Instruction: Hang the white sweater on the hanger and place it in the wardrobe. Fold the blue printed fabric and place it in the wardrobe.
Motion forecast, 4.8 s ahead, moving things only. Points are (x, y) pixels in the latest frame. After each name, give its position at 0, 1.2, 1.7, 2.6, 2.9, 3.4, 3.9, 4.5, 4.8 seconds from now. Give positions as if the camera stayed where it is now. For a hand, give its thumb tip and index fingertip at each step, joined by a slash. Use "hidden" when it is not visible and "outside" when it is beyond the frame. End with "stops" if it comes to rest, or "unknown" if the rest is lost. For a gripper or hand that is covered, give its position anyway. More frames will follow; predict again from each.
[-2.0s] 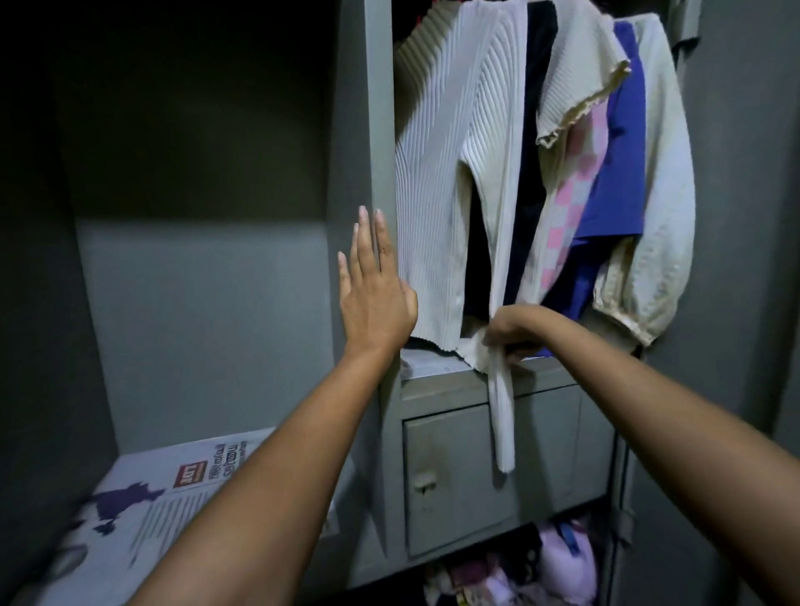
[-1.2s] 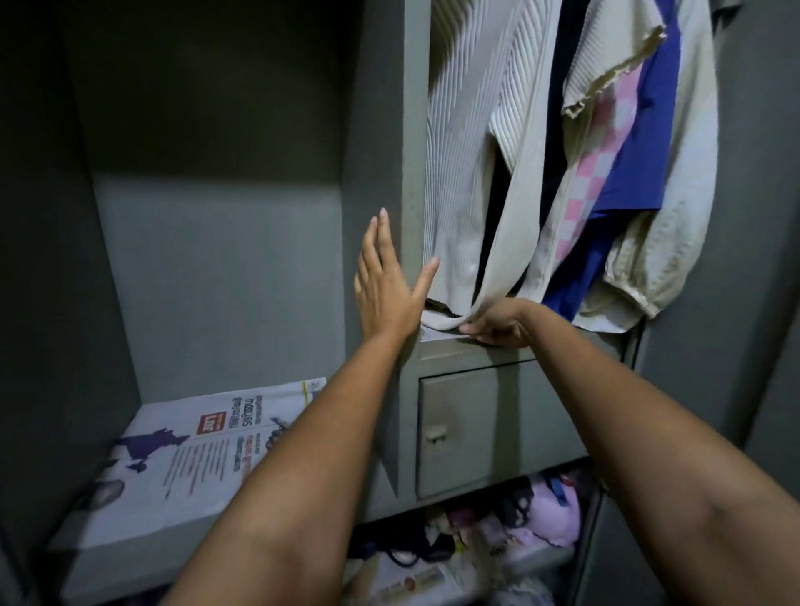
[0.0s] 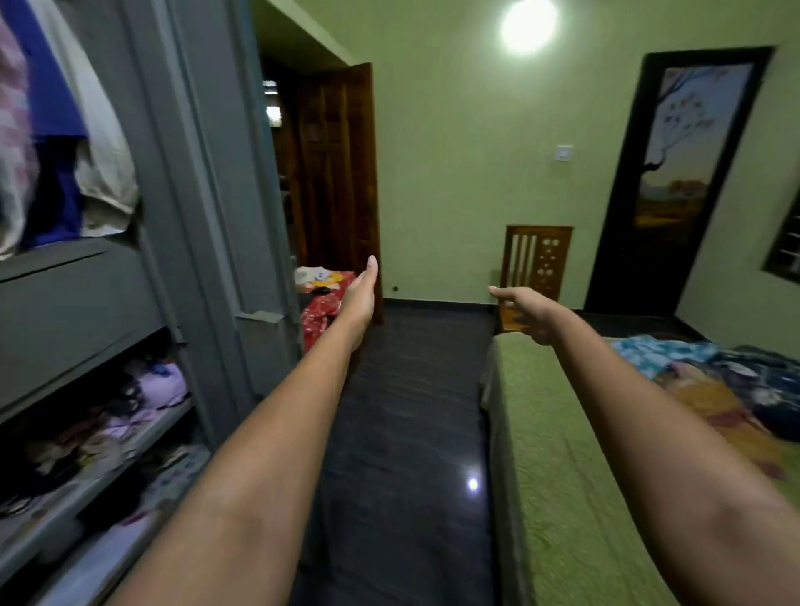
blue fabric with white flower print: (656, 354) (656, 354) (656, 354) (656, 354) (656, 354) (656, 354) (656, 354) (651, 350) (628, 330)
left hand: (381, 256)/(380, 270) (416, 195)/(411, 202) (431, 176)/(425, 178) (530, 172)/(534, 175) (557, 179)/(565, 182) (612, 218)/(618, 223) (619, 318)/(620, 323) (616, 354)/(616, 355) (605, 324)/(603, 327)
right hand: (482, 285)/(496, 297) (471, 212)/(481, 220) (474, 183)/(481, 190) (561, 186)/(577, 195) (586, 188)/(607, 201) (638, 239)/(648, 252) (638, 345)/(640, 353) (649, 366)/(650, 375) (652, 344)/(648, 351)

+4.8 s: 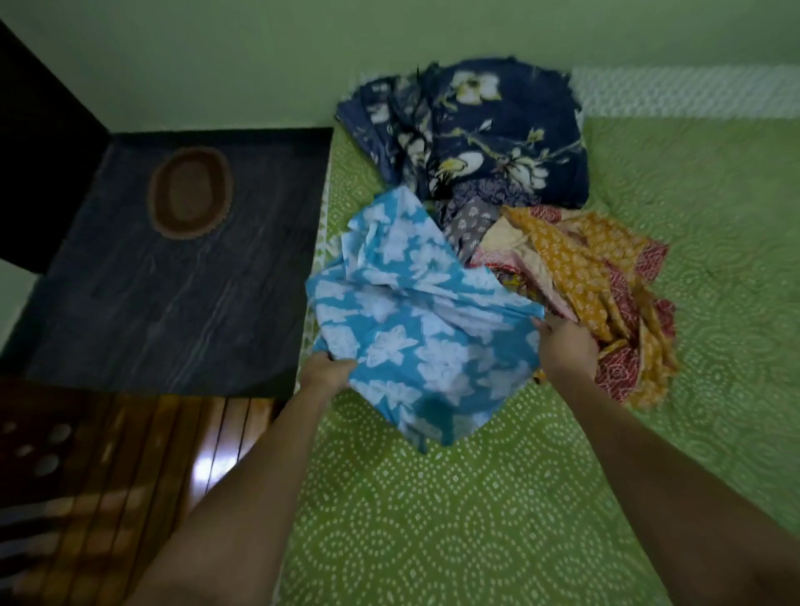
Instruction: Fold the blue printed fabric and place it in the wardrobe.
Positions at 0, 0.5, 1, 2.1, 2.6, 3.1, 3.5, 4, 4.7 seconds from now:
blue fabric with white flower print: (419, 325) (434, 507) outside outside outside outside outside outside (635, 481)
left hand: (356, 365)/(340, 362) (553, 312)/(558, 17) unknown
right hand: (546, 315)/(545, 330) (599, 41)/(594, 157) unknown

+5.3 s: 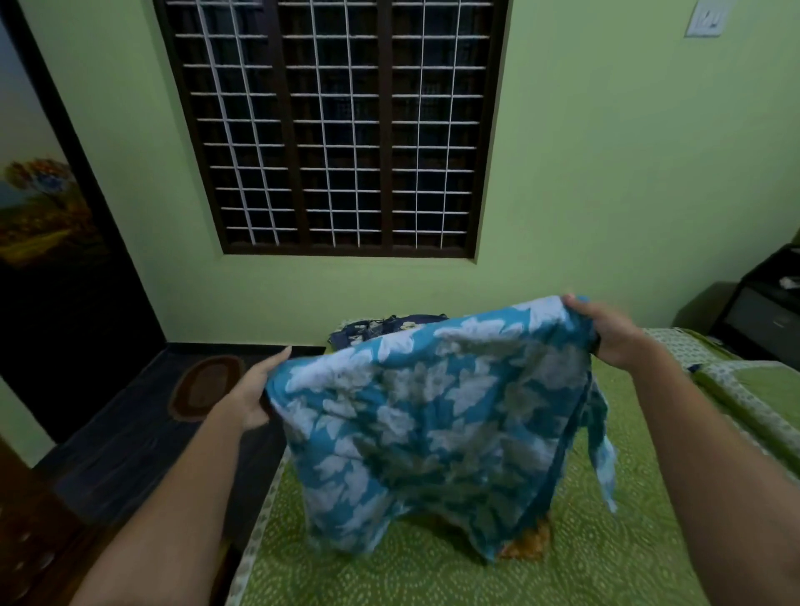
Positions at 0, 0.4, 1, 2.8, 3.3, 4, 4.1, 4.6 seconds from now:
blue fabric with white flower print: (438, 425) (436, 435) (419, 418) (455, 338) (483, 362) (502, 392) (521, 418) outside
left hand: (296, 350)/(321, 374) (301, 355)/(313, 356) (277, 306)/(282, 320) (431, 148)/(446, 142) (459, 197)/(466, 193) (471, 272)/(476, 261) (488, 276)/(492, 266) (758, 448)/(733, 423)
right hand: (556, 298)/(550, 309) (552, 320)/(545, 335) (538, 301)/(543, 318) (474, 147)/(472, 146) (469, 203)/(480, 185) (640, 330)/(673, 338) (685, 325)/(715, 334) outside

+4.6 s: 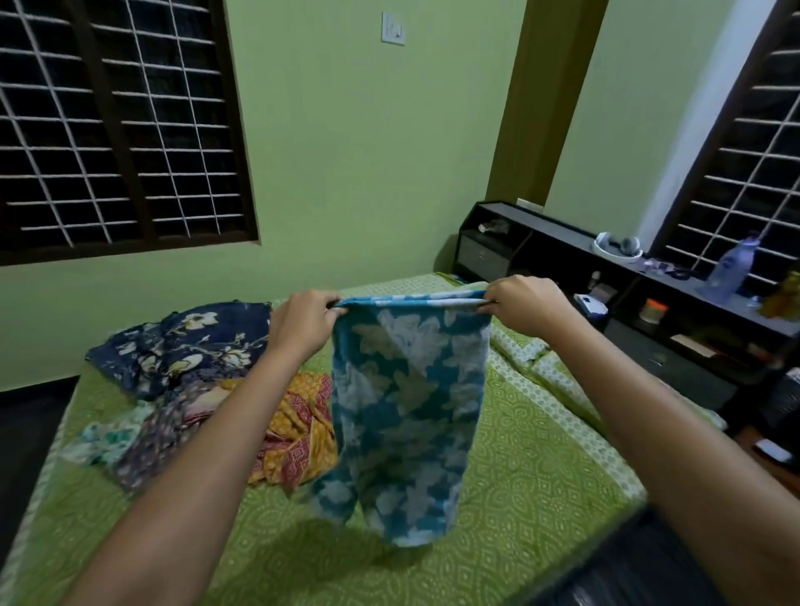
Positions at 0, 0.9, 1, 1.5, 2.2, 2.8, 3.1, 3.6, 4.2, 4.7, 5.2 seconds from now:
blue fabric with white flower print: (406, 412) (437, 288) (441, 277) (429, 379) (436, 453) (434, 452) (435, 443) (438, 452) (435, 451) (427, 436) (425, 440)
left hand: (345, 305)/(341, 297) (410, 246)/(408, 248) (410, 263)/(408, 263) (411, 457)/(415, 446) (448, 538)/(446, 533) (417, 387)/(405, 377) (440, 456)/(432, 441) (396, 442)/(394, 459) (359, 410)/(362, 418) (324, 433)/(323, 432) (310, 472)/(305, 474)
right hand: (475, 306)/(490, 310) (488, 253)/(485, 251) (488, 265)/(485, 263) (477, 436)/(476, 435) (481, 524)/(483, 525) (445, 383)/(447, 374) (442, 444)/(443, 429) (450, 468)/(452, 475) (443, 456)/(448, 468) (377, 455)/(374, 441) (378, 494)/(372, 474)

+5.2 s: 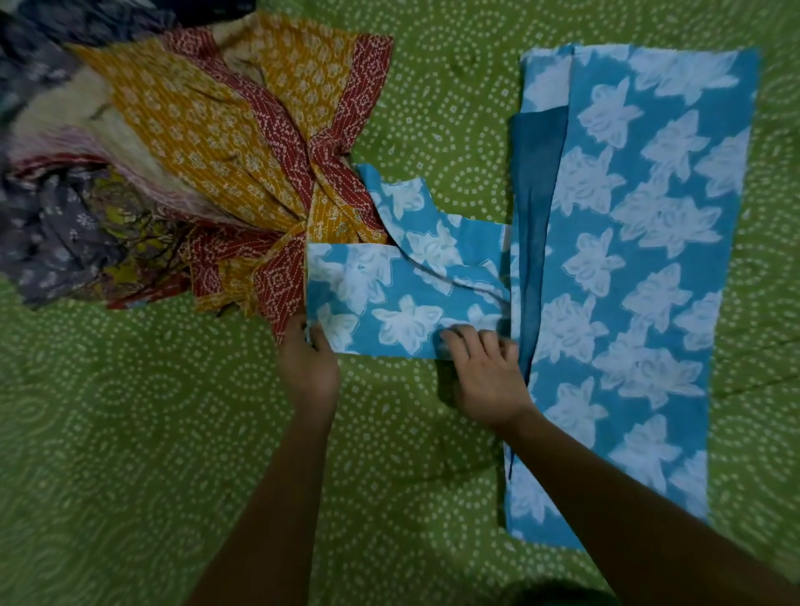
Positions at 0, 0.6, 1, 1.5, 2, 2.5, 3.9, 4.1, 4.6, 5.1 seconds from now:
blue fabric with white flower print: (600, 294) (606, 298) (609, 299) (605, 297) (600, 297) (608, 302) (616, 302) (614, 302) (627, 227) (604, 318)
left hand: (309, 324)/(305, 316) (404, 249)/(388, 274) (305, 286)/(308, 286) (332, 293)/(310, 285) (332, 293)/(295, 301) (367, 268)/(361, 275) (513, 420)/(555, 372) (523, 398)/(561, 380) (564, 274)/(543, 288) (519, 401)/(511, 412)
right hand: (452, 375)/(447, 332) (410, 301)/(407, 280) (406, 341)/(387, 307) (463, 339)/(453, 317) (474, 328)/(490, 296) (479, 304)/(463, 294) (713, 449)/(677, 402) (684, 425)/(649, 395) (683, 305)/(666, 331) (680, 444)/(686, 464)

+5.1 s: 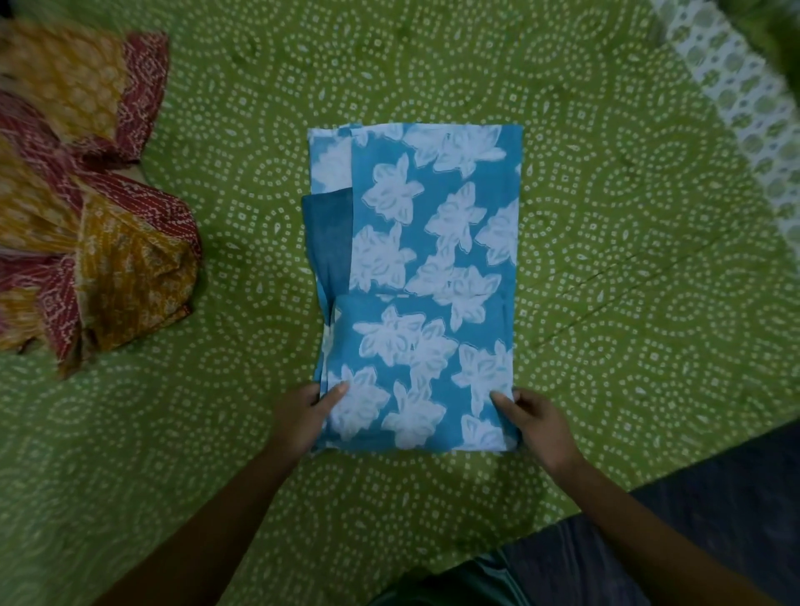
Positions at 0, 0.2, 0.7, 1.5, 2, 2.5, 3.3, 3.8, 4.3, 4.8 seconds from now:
blue fabric with white flower print: (416, 287) (415, 285) (415, 283) (420, 243) (415, 259) (419, 259) (665, 487) hidden hidden hidden
left hand: (347, 381)/(347, 394) (351, 353)/(350, 348) (308, 373)/(346, 343) (344, 281)/(344, 294) (413, 234)/(386, 198) (369, 279)/(320, 266) (469, 351)/(445, 327) unknown
right hand: (492, 394)/(498, 411) (495, 374)/(503, 381) (503, 361)/(468, 328) (495, 256)/(491, 271) (433, 231)/(448, 190) (486, 256)/(522, 234) outside unknown

